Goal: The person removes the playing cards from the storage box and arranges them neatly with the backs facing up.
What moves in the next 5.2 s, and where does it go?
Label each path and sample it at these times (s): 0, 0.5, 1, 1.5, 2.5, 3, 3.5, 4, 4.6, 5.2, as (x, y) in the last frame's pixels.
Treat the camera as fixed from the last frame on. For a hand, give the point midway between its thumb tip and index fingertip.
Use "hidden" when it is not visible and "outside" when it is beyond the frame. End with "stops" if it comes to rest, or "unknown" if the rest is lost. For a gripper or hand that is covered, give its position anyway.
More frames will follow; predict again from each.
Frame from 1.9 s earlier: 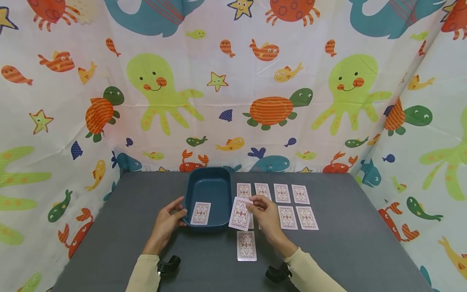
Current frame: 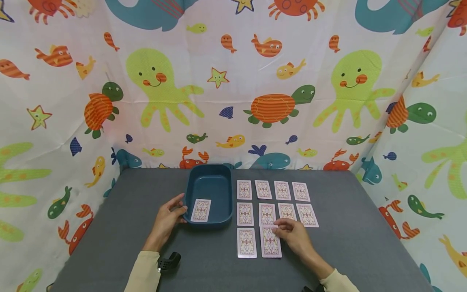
pink-backed playing card: (271, 242) (271, 244) (271, 245) (281, 241) stops
right hand: (274, 226) (274, 229) (275, 229) (276, 226) (274, 204) (266, 194) (248, 190) (228, 192) (211, 189) (203, 190)

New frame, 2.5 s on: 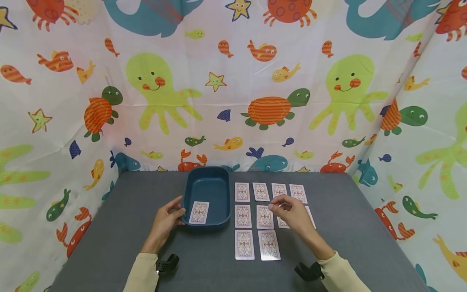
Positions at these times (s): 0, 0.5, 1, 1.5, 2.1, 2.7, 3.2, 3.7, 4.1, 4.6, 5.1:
right hand: (271, 205) (263, 195) (245, 192) (225, 193) (209, 190) (201, 192) (201, 195) (203, 199) (203, 202) (204, 206) (206, 208)

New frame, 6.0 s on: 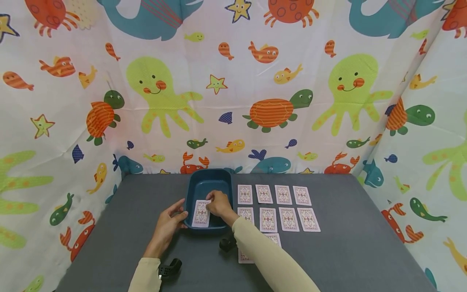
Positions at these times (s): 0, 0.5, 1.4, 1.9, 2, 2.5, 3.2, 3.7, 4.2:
pink-backed playing card: (202, 212) (202, 209) (202, 199) (211, 200) (214, 201) (229, 207) (254, 219) (270, 223) (287, 232)
right hand: (210, 203) (209, 197) (211, 186) (220, 187) (222, 187) (238, 193) (261, 203) (278, 208) (292, 215)

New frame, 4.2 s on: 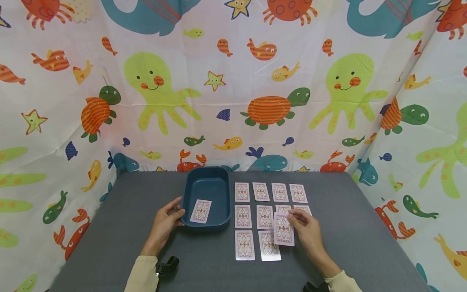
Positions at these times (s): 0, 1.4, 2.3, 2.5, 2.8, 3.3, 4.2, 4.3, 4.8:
pink-backed playing card: (284, 229) (292, 243) stops
right hand: (289, 212) (295, 227) (297, 219) (296, 214) (291, 207) (279, 199) (252, 190) (248, 190) (229, 188)

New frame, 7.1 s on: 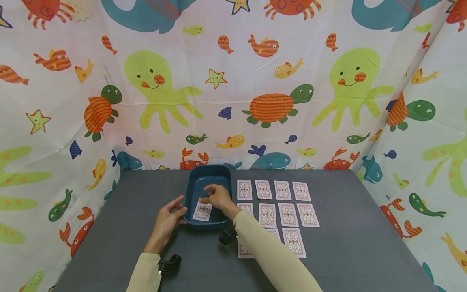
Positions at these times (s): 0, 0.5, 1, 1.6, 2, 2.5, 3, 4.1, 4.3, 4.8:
pink-backed playing card: (203, 209) (203, 209) (203, 209) (202, 212) (201, 211) (202, 205) (201, 199) (203, 194) (205, 195) (212, 200)
right hand: (204, 194) (206, 199) (208, 202) (209, 207) (208, 202) (208, 195) (207, 188) (210, 182) (213, 183) (218, 187)

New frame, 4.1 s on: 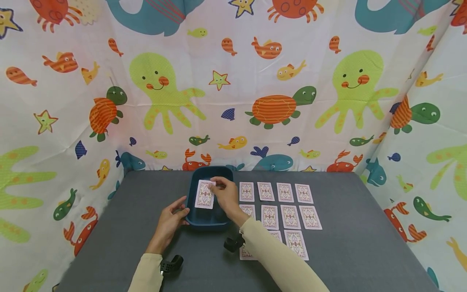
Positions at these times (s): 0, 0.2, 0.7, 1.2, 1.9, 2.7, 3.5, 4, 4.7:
pink-backed playing card: (205, 195) (208, 195) (215, 201) (226, 206) (250, 218) (276, 227) (304, 234) (316, 238) (318, 243)
right hand: (212, 182) (215, 184) (221, 188) (233, 192) (256, 203) (280, 211) (307, 218) (318, 221) (320, 228)

